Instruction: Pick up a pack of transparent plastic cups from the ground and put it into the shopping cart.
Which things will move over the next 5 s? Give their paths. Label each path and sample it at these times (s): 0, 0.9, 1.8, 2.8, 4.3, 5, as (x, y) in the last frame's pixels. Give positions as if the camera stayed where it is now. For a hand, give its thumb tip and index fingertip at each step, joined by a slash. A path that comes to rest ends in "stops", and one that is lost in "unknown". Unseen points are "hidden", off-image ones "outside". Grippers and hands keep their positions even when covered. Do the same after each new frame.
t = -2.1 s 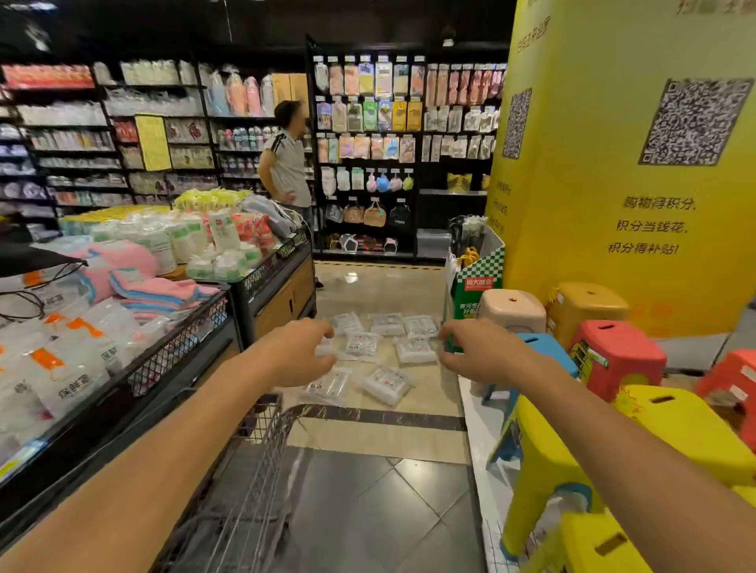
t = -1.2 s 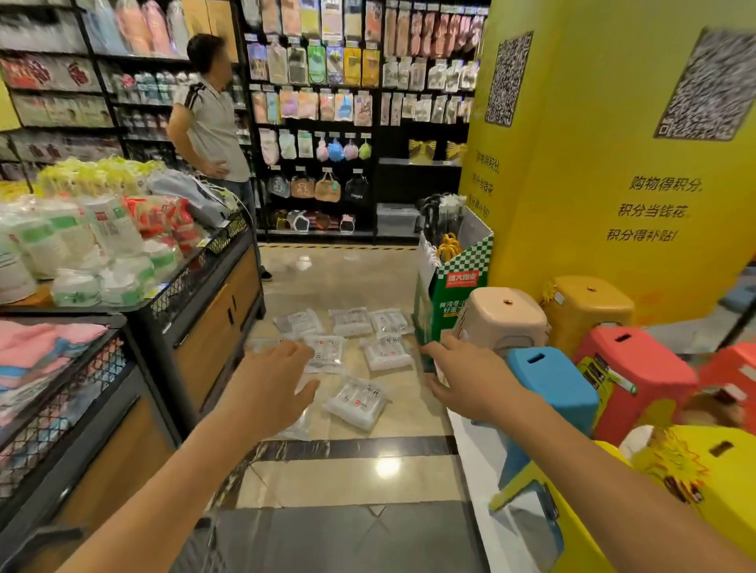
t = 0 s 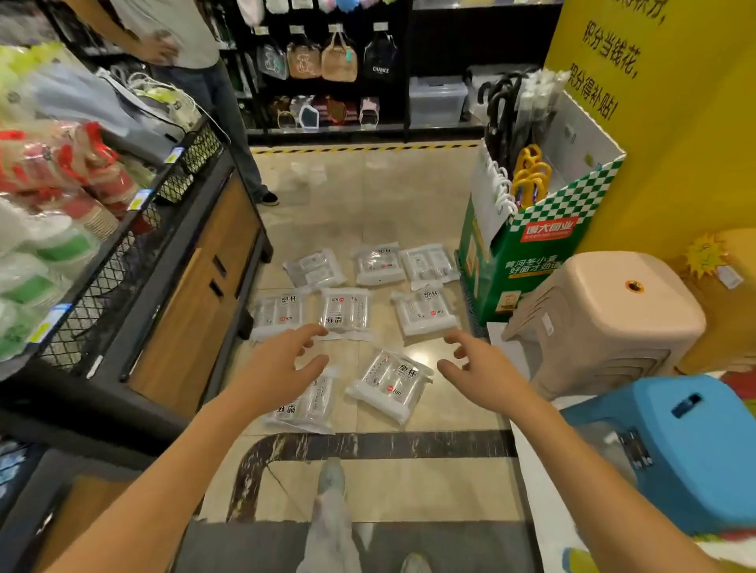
pack of transparent plastic cups: (391, 385) (391, 385) (381, 340) (174, 144) hidden hidden
left hand: (328, 354)/(330, 328) (360, 352)/(364, 340) (365, 334)/(361, 316) (124, 135)/(62, 124) unknown
right hand: (437, 359)/(444, 335) (402, 366)/(409, 360) (398, 344)/(410, 325) (209, 105)/(186, 76) unknown

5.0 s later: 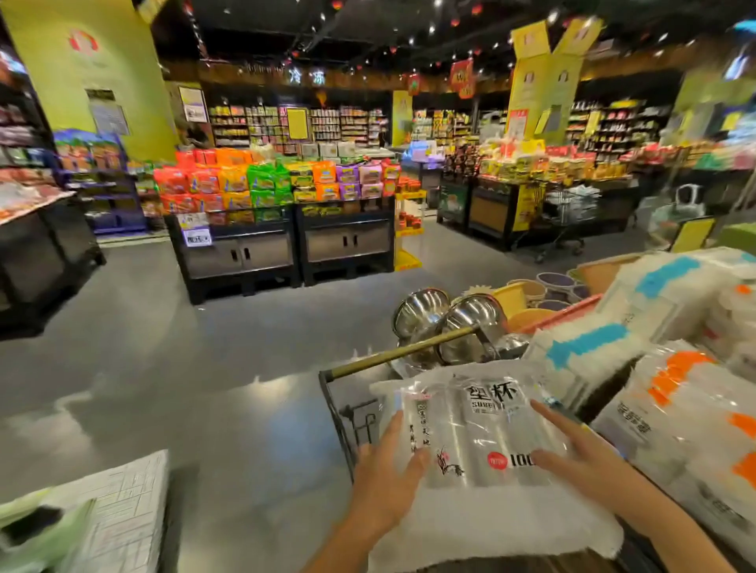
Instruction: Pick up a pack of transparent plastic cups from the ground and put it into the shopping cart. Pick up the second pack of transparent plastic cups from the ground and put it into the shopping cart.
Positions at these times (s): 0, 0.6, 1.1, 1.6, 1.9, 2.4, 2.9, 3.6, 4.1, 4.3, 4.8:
pack of transparent plastic cups: (478, 461) (456, 459) (466, 548) outside outside stops
left hand: (429, 442)/(401, 401) (429, 479)/(422, 437) (457, 568)/(428, 549) outside (487, 513)/(478, 519) (596, 431)/(607, 422) outside unknown
right hand: (528, 450)/(524, 398) (506, 470)/(500, 428) (518, 553)/(496, 508) (508, 565)/(499, 548) (540, 539)/(535, 526) (696, 492)/(712, 492) unknown

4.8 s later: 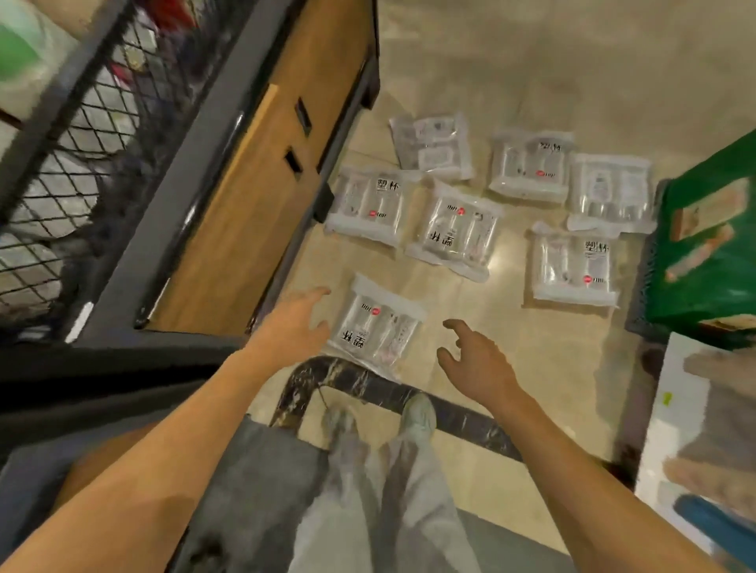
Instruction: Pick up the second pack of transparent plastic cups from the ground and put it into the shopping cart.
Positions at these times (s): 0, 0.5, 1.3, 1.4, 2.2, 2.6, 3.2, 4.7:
pack of transparent plastic cups: (376, 326) (375, 328) (387, 255) (385, 204) outside outside outside outside
left hand: (328, 319)/(328, 284) (351, 314)/(354, 289) (346, 232)/(337, 192) (320, 169)/(303, 111) unknown
right hand: (440, 349)/(444, 321) (393, 339)/(406, 317) (420, 239)/(431, 196) (429, 165)/(440, 99) unknown

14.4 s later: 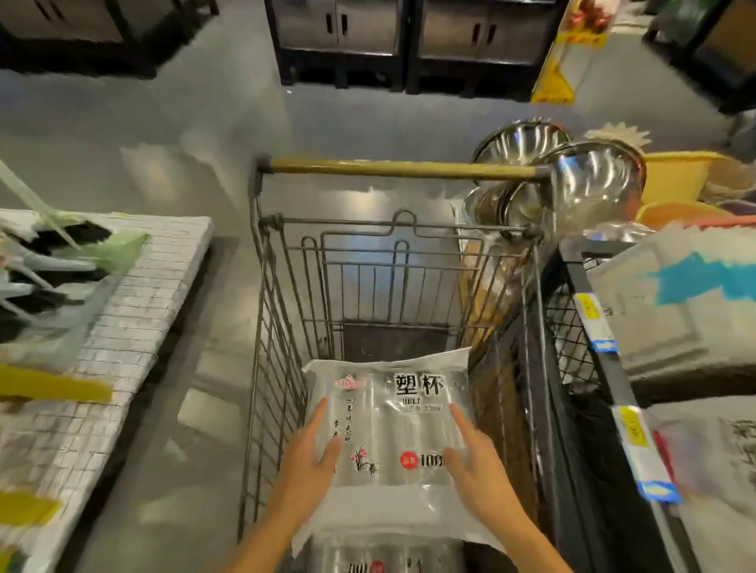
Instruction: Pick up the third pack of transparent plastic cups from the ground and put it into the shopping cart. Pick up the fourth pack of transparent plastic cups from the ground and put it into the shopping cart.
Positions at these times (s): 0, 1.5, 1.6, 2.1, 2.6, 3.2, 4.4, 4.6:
pack of transparent plastic cups: (387, 447) outside outside hidden hidden hidden hidden hidden

